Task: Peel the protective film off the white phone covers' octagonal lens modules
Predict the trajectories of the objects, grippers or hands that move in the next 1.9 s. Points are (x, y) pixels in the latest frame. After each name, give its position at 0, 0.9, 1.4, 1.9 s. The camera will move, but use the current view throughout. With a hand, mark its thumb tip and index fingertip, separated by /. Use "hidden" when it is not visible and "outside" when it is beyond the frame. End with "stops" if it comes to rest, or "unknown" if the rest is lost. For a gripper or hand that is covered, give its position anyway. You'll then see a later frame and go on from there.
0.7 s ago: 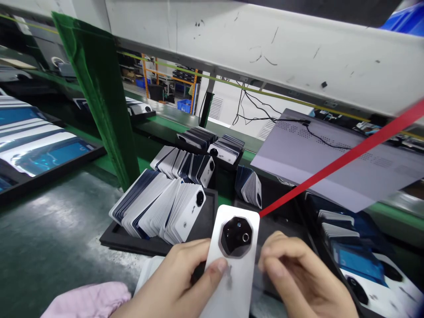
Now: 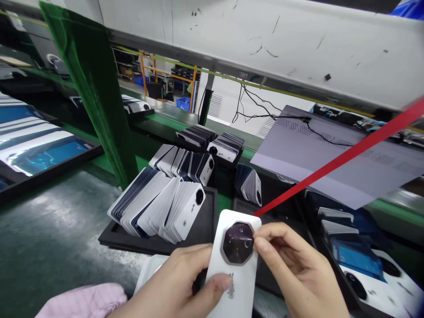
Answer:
white phone cover: (232, 269) (232, 273) (234, 283) outside
clear lens protective film: (238, 242) (240, 249) (237, 249) outside
left hand: (234, 274)/(240, 283) (234, 277)/(234, 300) (234, 283)/(238, 293) (146, 306)/outside
right hand: (254, 234)/(252, 243) (253, 235)/(253, 247) (248, 260)/(246, 269) outside

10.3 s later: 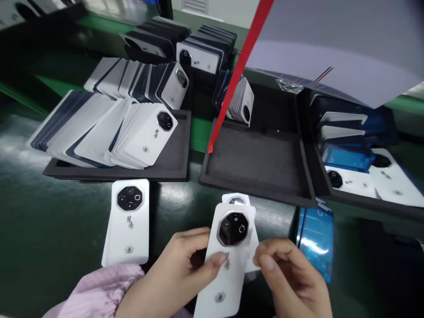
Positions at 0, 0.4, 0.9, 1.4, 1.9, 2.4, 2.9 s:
white phone cover: (226, 261) (231, 265) (233, 267) (233, 266) (232, 266) (229, 265) (243, 242)
white phone cover: (129, 223) (129, 223) (129, 223) (129, 223) (129, 223) (129, 223) (121, 227)
clear lens protective film: (244, 254) (240, 235) (242, 238) (240, 237) (239, 237) (235, 237) (241, 215)
left hand: (224, 252)/(229, 264) (235, 264)/(238, 261) (229, 269)/(236, 277) (228, 268)/(239, 271) (230, 266)/(237, 269) (229, 267)/(239, 270) (132, 217)/(109, 227)
right hand: (260, 251)/(259, 265) (258, 241)/(259, 251) (263, 242)/(263, 250) (258, 240)/(258, 248) (256, 239)/(256, 246) (241, 245)/(239, 253) (255, 226)/(259, 222)

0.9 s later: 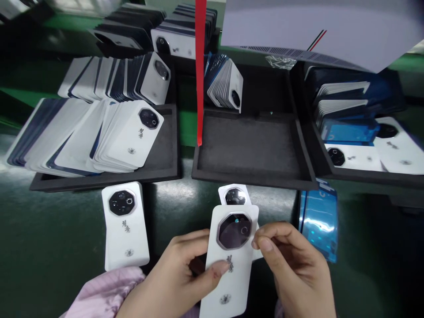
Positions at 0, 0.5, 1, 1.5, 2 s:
white phone cover: (229, 261) (229, 260) (228, 260) (225, 259) (243, 233)
white phone cover: (127, 225) (127, 225) (127, 225) (127, 225) (117, 233)
clear lens protective film: (235, 231) (234, 230) (233, 230) (230, 230) (238, 206)
left hand: (226, 264)/(232, 272) (224, 262)/(235, 265) (226, 260)/(234, 263) (224, 262)/(235, 264) (126, 222)/(104, 234)
right hand: (258, 234)/(258, 241) (253, 232)/(253, 240) (251, 230)/(252, 238) (237, 239)/(236, 246) (252, 216)/(258, 211)

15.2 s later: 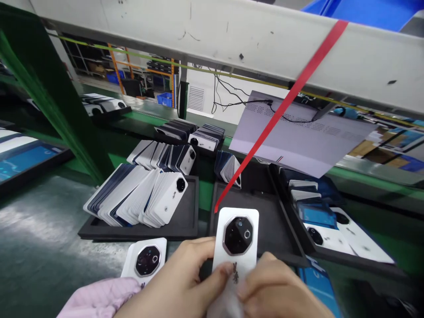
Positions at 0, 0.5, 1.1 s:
white phone cover: (234, 261) (242, 276) (240, 277)
left hand: (238, 261)/(253, 275) (237, 282)/(256, 291) (236, 283)/(253, 295)

